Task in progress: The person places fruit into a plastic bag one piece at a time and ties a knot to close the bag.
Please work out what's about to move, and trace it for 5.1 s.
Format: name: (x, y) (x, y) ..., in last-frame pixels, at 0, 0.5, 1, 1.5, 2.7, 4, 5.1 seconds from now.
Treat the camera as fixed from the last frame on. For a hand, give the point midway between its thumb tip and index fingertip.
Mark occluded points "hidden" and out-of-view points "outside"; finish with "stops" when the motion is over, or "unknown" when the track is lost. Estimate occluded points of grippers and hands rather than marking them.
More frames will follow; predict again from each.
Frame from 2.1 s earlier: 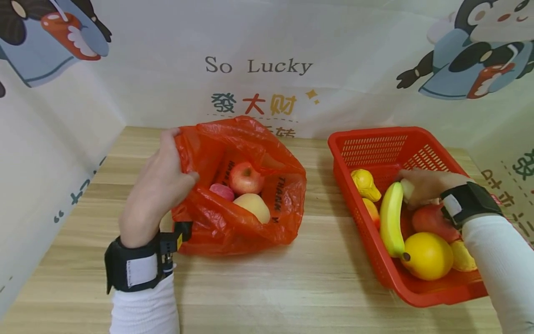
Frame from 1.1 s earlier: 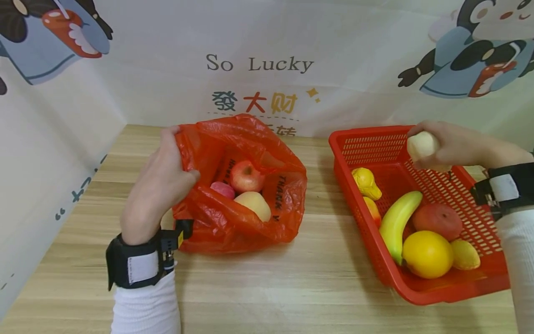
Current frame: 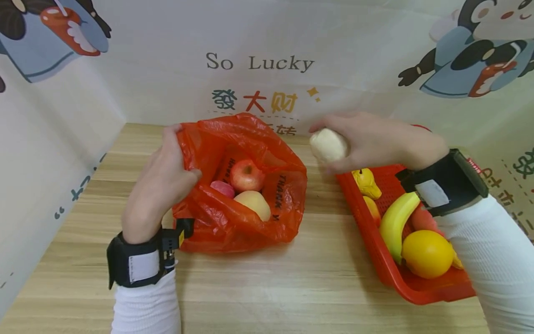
cream-white fruit: (329, 146) (285, 165) (271, 175) (266, 183) (261, 191) (258, 194) (268, 192)
right hand: (307, 153) (275, 170) (262, 181) (258, 187) (251, 193) (252, 198) (305, 143)

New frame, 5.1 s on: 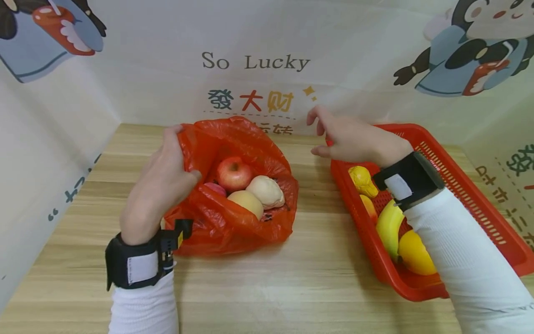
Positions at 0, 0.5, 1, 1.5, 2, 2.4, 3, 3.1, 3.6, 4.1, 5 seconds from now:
wrinkled yellow pear: (362, 181) (362, 181) (362, 181) (362, 181) (355, 177) (353, 178) (353, 178) (354, 179) (361, 168) (370, 135) (288, 142)
right hand: (302, 142) (340, 136) (356, 149) (345, 169) (337, 181) (334, 180) (335, 179) (335, 178) (343, 171) (348, 140) (274, 146)

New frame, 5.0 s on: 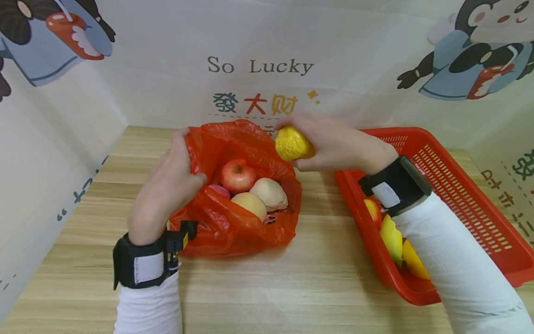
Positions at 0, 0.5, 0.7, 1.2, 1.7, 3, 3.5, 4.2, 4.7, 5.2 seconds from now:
wrinkled yellow pear: (293, 144) (264, 157) (253, 165) (237, 179) (228, 189) (222, 187) (223, 187) (225, 185) (232, 184) (232, 184)
right hand: (278, 148) (253, 162) (244, 169) (228, 183) (220, 194) (214, 191) (214, 192) (218, 184) (257, 160) (322, 147)

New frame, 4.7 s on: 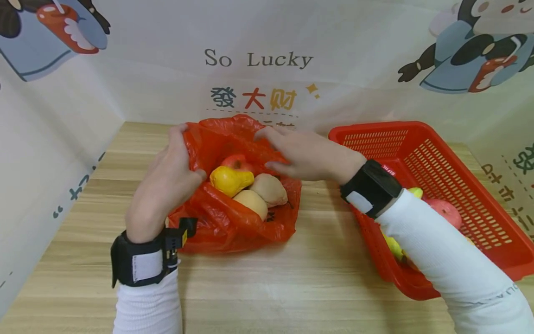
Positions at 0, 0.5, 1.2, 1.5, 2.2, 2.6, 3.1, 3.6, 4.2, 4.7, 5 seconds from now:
yellow banana: (392, 244) (392, 244) (392, 244) (392, 244) (391, 225) (390, 225) (390, 216) (398, 189) (372, 133) (325, 120) (295, 120)
right hand: (256, 156) (321, 142) (371, 190) (376, 208) (377, 216) (370, 211) (371, 212) (383, 189) (353, 146) (316, 133) (294, 131)

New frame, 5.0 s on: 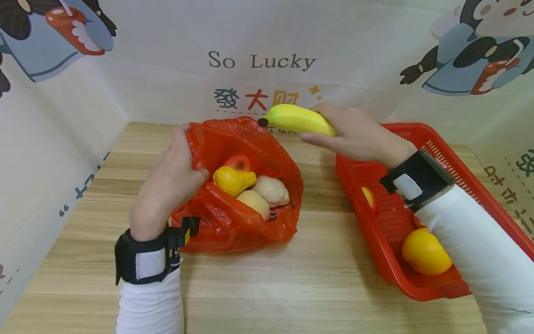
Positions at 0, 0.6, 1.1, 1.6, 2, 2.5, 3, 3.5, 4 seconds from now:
yellow banana: (298, 119) (259, 139) (236, 153) (220, 155) (217, 149) (215, 152) (215, 155) (221, 156) (223, 158)
right hand: (296, 132) (266, 147) (246, 158) (227, 153) (225, 150) (218, 151) (223, 154) (232, 155) (226, 157)

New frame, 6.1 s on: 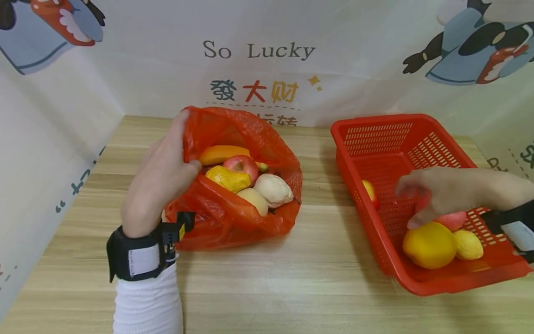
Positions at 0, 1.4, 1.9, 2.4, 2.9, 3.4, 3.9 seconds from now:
round yellow orange: (430, 245) (420, 238) (416, 189) (382, 139) (325, 122) (274, 126) (248, 131)
right hand: (386, 208) (383, 234) (379, 188) (352, 140) (302, 124) (258, 131) (236, 137)

